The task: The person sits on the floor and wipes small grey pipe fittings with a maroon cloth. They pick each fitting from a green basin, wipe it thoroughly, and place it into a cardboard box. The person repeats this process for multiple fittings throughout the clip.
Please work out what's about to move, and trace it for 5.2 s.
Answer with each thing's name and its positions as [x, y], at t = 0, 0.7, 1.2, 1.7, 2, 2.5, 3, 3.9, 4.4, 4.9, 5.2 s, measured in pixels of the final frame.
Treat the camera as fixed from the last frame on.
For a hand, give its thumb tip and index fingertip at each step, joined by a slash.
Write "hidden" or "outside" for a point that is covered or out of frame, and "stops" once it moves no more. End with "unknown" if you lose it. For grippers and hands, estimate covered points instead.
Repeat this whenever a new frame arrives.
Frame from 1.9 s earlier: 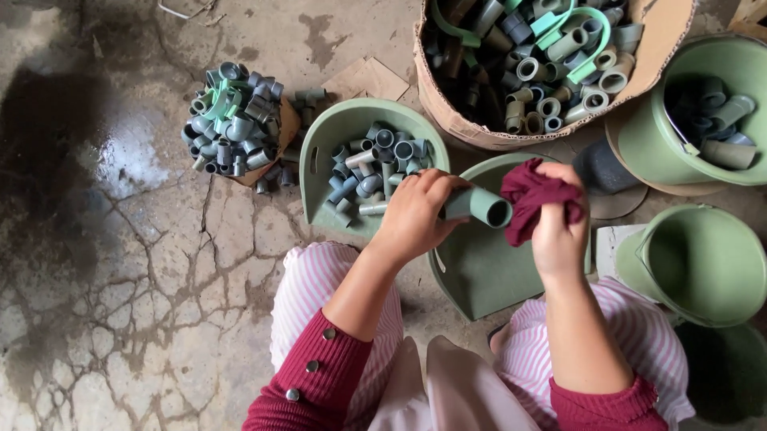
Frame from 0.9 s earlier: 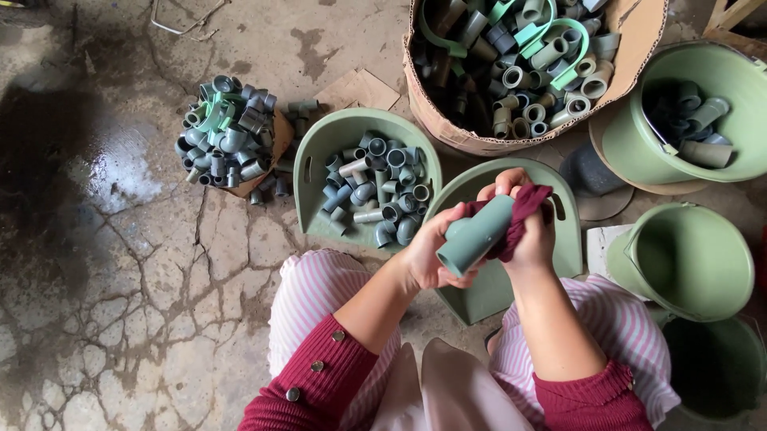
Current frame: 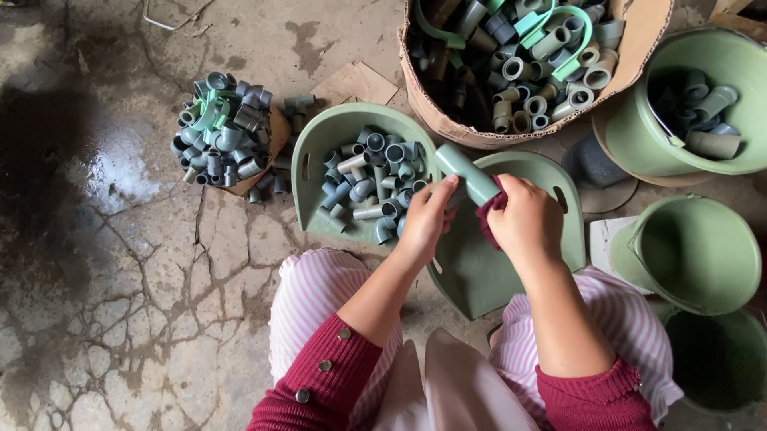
maroon cloth: [490, 213] [541, 201] [490, 203] [509, 198] [473, 214] [467, 209] [458, 218] [457, 224] [491, 212] [485, 216] [524, 204]
large grey-green T pipe fitting: [466, 175] [450, 170] [462, 202] [466, 203] [458, 202] [456, 193] [443, 185] [433, 183] [466, 228] [463, 225] [475, 256]
left hand: [457, 176]/[461, 197] [464, 190]/[458, 180] [465, 221]/[453, 229] [451, 204]/[451, 211] [445, 195]/[448, 211] [446, 194]/[436, 214] [428, 190]/[424, 204] [407, 186]/[420, 190] [445, 208]/[447, 224] [443, 211]/[441, 229] [457, 230]/[449, 251]
right hand: [504, 200]/[495, 188] [556, 171]/[526, 166] [490, 197]/[480, 190] [521, 195]/[514, 214] [473, 197]/[465, 193] [466, 203]/[463, 206] [458, 222]/[453, 212] [460, 224]/[455, 220] [498, 204]/[474, 198] [486, 199]/[472, 190] [496, 201]/[476, 186]

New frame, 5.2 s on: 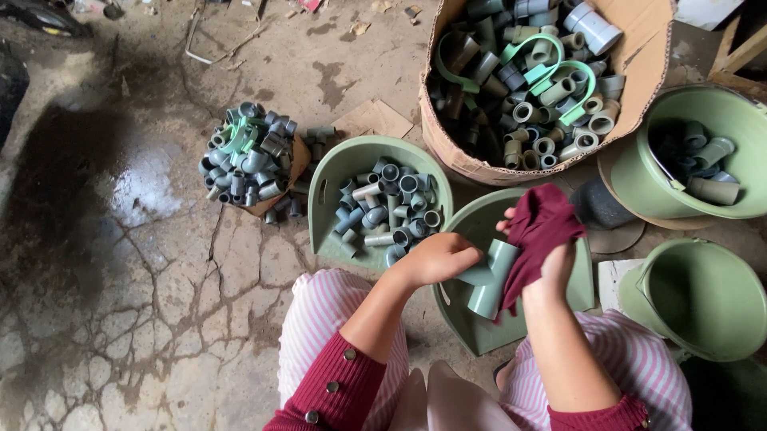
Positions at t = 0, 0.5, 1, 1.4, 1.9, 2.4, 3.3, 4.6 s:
maroon cloth: [539, 230] [498, 239] [504, 227] [484, 240] [476, 260] [482, 278] [481, 249] [500, 228]
large grey-green T pipe fitting: [491, 278] [467, 263] [471, 222] [454, 239] [454, 245] [463, 250] [452, 228] [455, 204]
left hand: [476, 252]/[466, 273] [466, 234]/[468, 246] [474, 221]/[469, 208] [451, 210]/[456, 222] [459, 218]/[462, 224] [476, 265]/[472, 233] [471, 242]/[460, 209] [468, 219]/[446, 192]
right hand: [514, 226]/[495, 211] [498, 222]/[482, 211] [519, 230]/[519, 209] [478, 238]/[491, 215] [476, 252]/[481, 227] [481, 239]/[469, 236] [495, 224]/[480, 223] [512, 206]/[500, 205]

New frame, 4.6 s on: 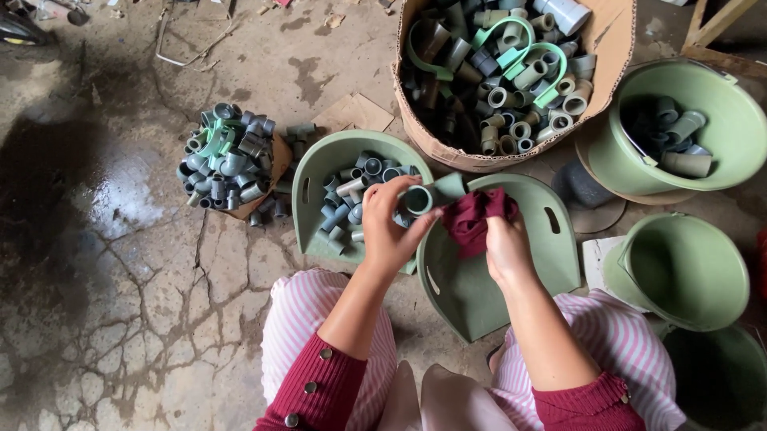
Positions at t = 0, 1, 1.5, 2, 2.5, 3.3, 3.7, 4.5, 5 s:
maroon cloth: [477, 217] [483, 209] [434, 252] [440, 230] [431, 281] [447, 243] [481, 183] [465, 195] [498, 174]
large grey-green T pipe fitting: [429, 196] [448, 221] [427, 223] [409, 198] [413, 250] [406, 189] stops
large cardboard box of fittings: [513, 74] [513, 74] [513, 74] [513, 74] [513, 74] [513, 74] [529, 90] [537, 70] [479, 101]
left hand: [443, 211]/[419, 184] [423, 206]/[425, 204] [425, 196]/[443, 209] [418, 198]/[418, 202] [404, 242]/[401, 256] [418, 230]/[420, 226] [458, 156]/[467, 157] [470, 73]/[475, 65] [448, 203]/[448, 175]
right hand: [488, 194]/[477, 194] [484, 199]/[479, 189] [411, 257]/[426, 200] [439, 227]/[427, 204] [442, 282]/[429, 278] [467, 240]/[444, 225] [486, 185]/[487, 146] [488, 191]/[481, 148] [497, 168]/[491, 147]

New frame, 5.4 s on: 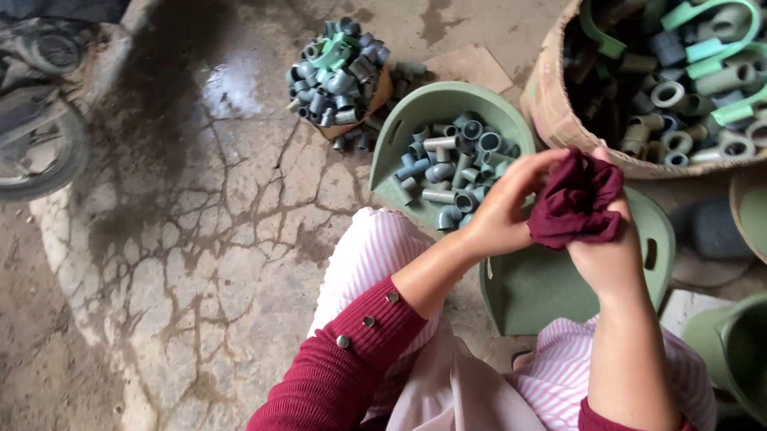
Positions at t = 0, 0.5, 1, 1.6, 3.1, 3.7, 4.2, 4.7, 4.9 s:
maroon cloth: [575, 200] [596, 198] [614, 189] [661, 199] [564, 211] [583, 197] [567, 213] [572, 241] [582, 207]
grey-green straight pipe coupling: [587, 174] [573, 180] [581, 182] [559, 181] [552, 173] [556, 195] [563, 203] [571, 211] [559, 214]
left hand: [566, 212]/[566, 146] [569, 172]/[589, 149] [598, 199]/[601, 151] [544, 160]/[569, 163] [564, 163]/[560, 152] [553, 201]/[568, 166] [563, 182]/[549, 191] [566, 174]/[578, 186] [568, 182]/[566, 188]
right hand: [564, 209]/[586, 156] [566, 175]/[581, 148] [607, 161]/[597, 153] [704, 177]/[678, 177] [543, 228]/[567, 203] [566, 186]/[569, 190] [553, 200]/[552, 208] [576, 190]/[571, 203] [576, 187]/[569, 198]

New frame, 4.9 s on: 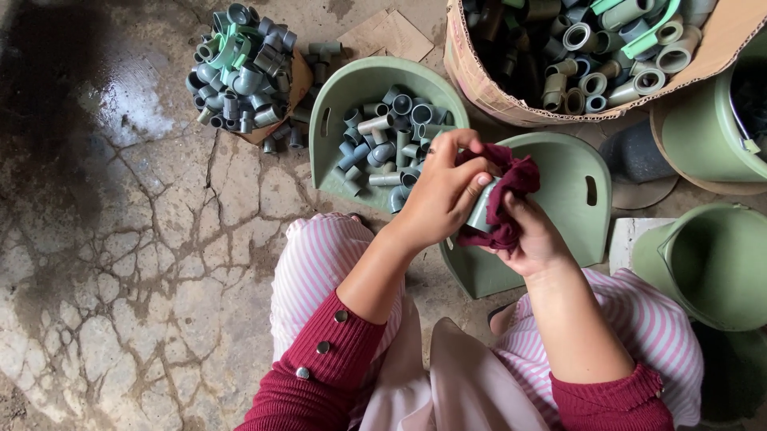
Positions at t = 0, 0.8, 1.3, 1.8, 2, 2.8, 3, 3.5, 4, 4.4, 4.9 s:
maroon cloth: [508, 192] [516, 170] [496, 233] [503, 193] [502, 197] [533, 191] [516, 215] [484, 231] [598, 200] [494, 230] [524, 236]
grey-green straight pipe coupling: [485, 206] [477, 169] [492, 186] [465, 168] [466, 186] [488, 177] [476, 205] [447, 207] [456, 192] [455, 193] [449, 173]
left hand: [485, 173]/[486, 178] [459, 143]/[465, 161] [495, 170]/[494, 174] [455, 143]/[480, 143] [471, 152]/[496, 158] [477, 170]/[465, 169] [468, 174]/[453, 203] [472, 170]/[462, 194] [467, 148]/[465, 183] [468, 162]/[459, 208] [438, 176]/[472, 157]
right hand: [498, 172]/[494, 184] [496, 193]/[510, 193] [496, 208]/[490, 203] [499, 165]/[493, 171] [505, 172]/[493, 169] [515, 174]/[525, 170] [509, 202]/[527, 185] [485, 241]/[491, 230] [580, 197]/[594, 177] [498, 227]/[492, 229] [515, 207]/[513, 217]

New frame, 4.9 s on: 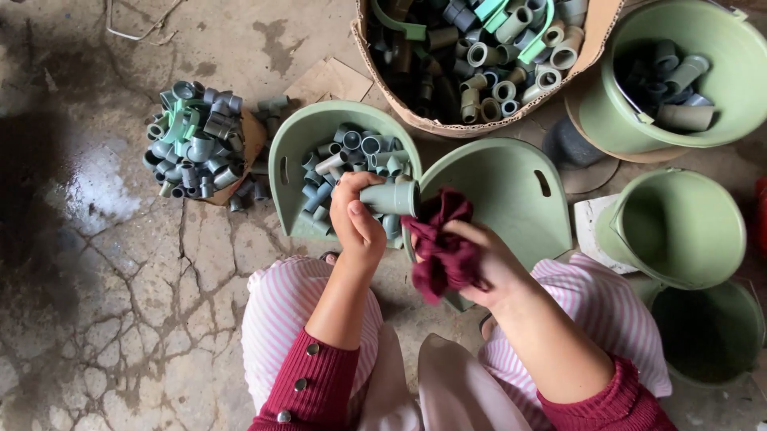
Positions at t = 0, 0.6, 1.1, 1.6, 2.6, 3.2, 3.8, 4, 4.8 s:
maroon cloth: [443, 247] [491, 199] [637, 110] [486, 133] [463, 141] [397, 208] [415, 243] [413, 212] [452, 198]
grey-green straight pipe coupling: [391, 199] [398, 162] [665, 69] [685, 71] stops
small blue-grey threaded pipe adapter: hidden hidden hidden hidden [449, 61] [378, 207] [388, 211] [387, 188] [406, 193]
large cardboard box of fittings: [485, 54] [485, 54] [485, 54] [485, 54] [501, 25] [482, 36] stops
left hand: [346, 209]/[381, 185] [384, 186]/[385, 167] [458, 212]/[458, 181] [458, 190]/[467, 175] [445, 78]/[439, 52] [368, 190]/[367, 191] [365, 196]/[386, 195] [397, 188]/[397, 177] [393, 178]/[417, 166]
right hand: [429, 222]/[430, 231] [474, 184]/[480, 181] [657, 74]/[645, 93] [475, 153]/[488, 154] [474, 165]/[472, 157] [391, 230]/[410, 222] [418, 199]/[413, 219] [406, 215]/[413, 236] [437, 181]/[445, 181]

